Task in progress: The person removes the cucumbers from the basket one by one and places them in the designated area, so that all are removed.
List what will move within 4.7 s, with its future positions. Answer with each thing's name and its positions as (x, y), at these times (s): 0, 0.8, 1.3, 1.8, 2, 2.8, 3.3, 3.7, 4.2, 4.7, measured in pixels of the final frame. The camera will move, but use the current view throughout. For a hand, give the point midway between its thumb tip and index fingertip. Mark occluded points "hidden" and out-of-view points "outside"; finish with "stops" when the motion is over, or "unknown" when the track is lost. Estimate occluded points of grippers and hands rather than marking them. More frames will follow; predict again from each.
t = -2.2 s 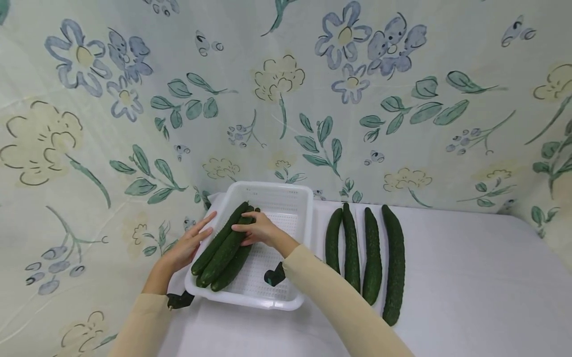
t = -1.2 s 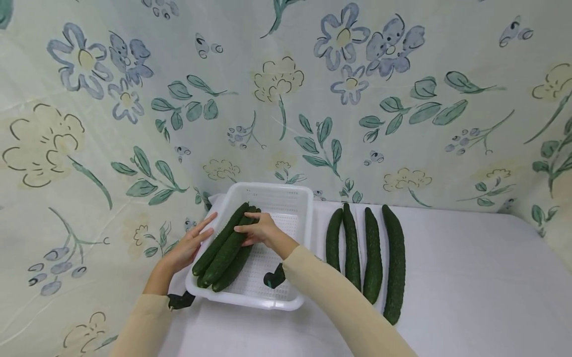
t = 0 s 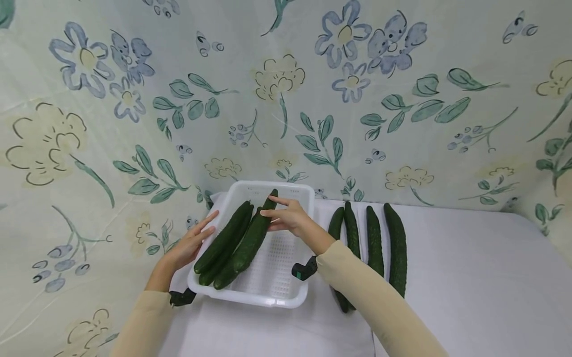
dark green cucumber: (256, 234) (289, 231) (317, 235) (338, 243) (344, 246) (375, 247) (398, 249) (411, 255) (424, 262) (431, 265)
right hand: (270, 205) (299, 200) (323, 203) (343, 211) (348, 213) (379, 214) (401, 216) (416, 221) (427, 229) (432, 234)

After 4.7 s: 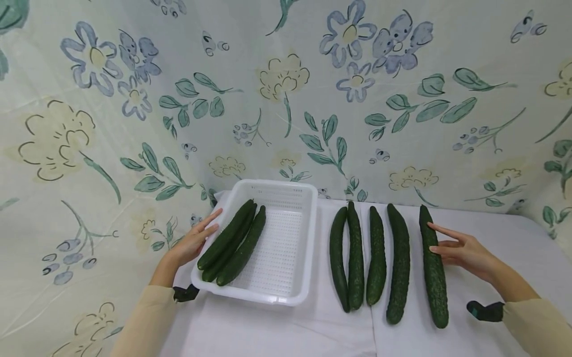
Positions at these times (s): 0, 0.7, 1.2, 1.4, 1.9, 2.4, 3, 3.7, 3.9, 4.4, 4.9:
dark green cucumber: (433, 266) (431, 263) (426, 263) (426, 263) (423, 266) (415, 263) stops
right hand: (436, 235) (435, 238) (430, 241) (431, 241) (431, 242) (427, 217) (401, 205) (368, 197) (358, 195) (319, 192) (283, 191)

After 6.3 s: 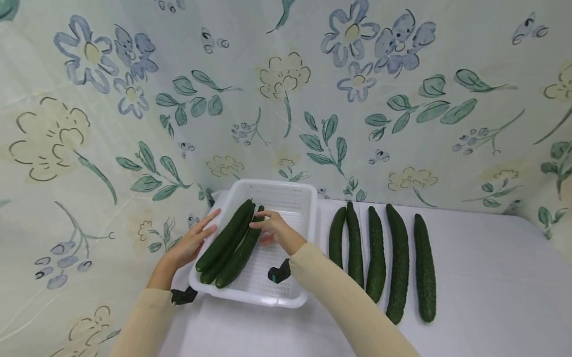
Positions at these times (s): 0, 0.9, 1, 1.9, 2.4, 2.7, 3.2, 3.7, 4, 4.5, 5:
dark green cucumber: (244, 250) (244, 250) (244, 250) (244, 248) (247, 243) (251, 240) (261, 237) (272, 242) (284, 240) (309, 241) (330, 244)
right hand: (256, 221) (250, 232) (250, 232) (252, 227) (257, 219) (259, 216) (268, 210) (278, 211) (291, 209) (314, 209) (335, 213)

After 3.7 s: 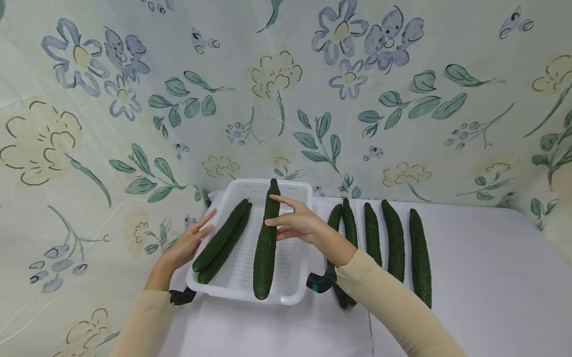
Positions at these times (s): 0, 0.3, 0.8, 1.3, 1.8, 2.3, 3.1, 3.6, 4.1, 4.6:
dark green cucumber: (267, 240) (280, 239) (304, 238) (325, 241) (348, 241) (370, 243) (408, 244) (426, 248) (440, 251) (450, 258)
right hand: (273, 209) (286, 207) (309, 207) (330, 211) (354, 211) (375, 213) (414, 214) (432, 219) (447, 223) (454, 230)

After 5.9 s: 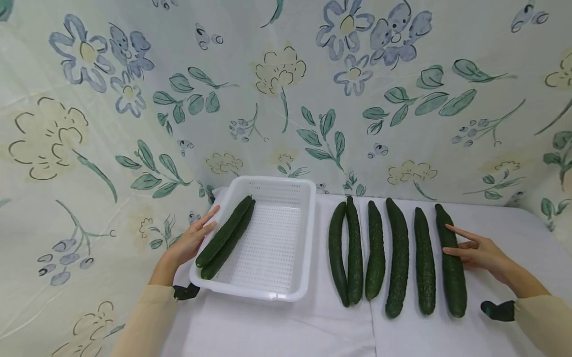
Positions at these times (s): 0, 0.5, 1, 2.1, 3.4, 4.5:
dark green cucumber: (452, 260) (447, 259) (447, 259) (445, 259) (438, 257) (438, 257)
right hand: (454, 236) (448, 237) (447, 237) (447, 237) (380, 191) (300, 191)

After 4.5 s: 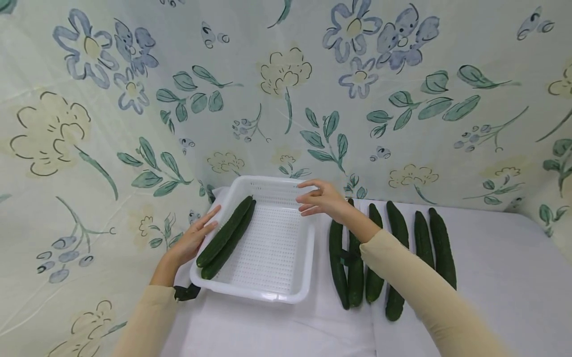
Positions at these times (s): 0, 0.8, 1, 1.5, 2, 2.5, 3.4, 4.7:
dark green cucumber: (225, 232) (225, 232) (225, 232) (225, 232) (225, 232) (225, 232) (226, 234) (244, 229)
right hand: (303, 193) (267, 200) (259, 202) (244, 208) (238, 212) (236, 214) (235, 215) (252, 206)

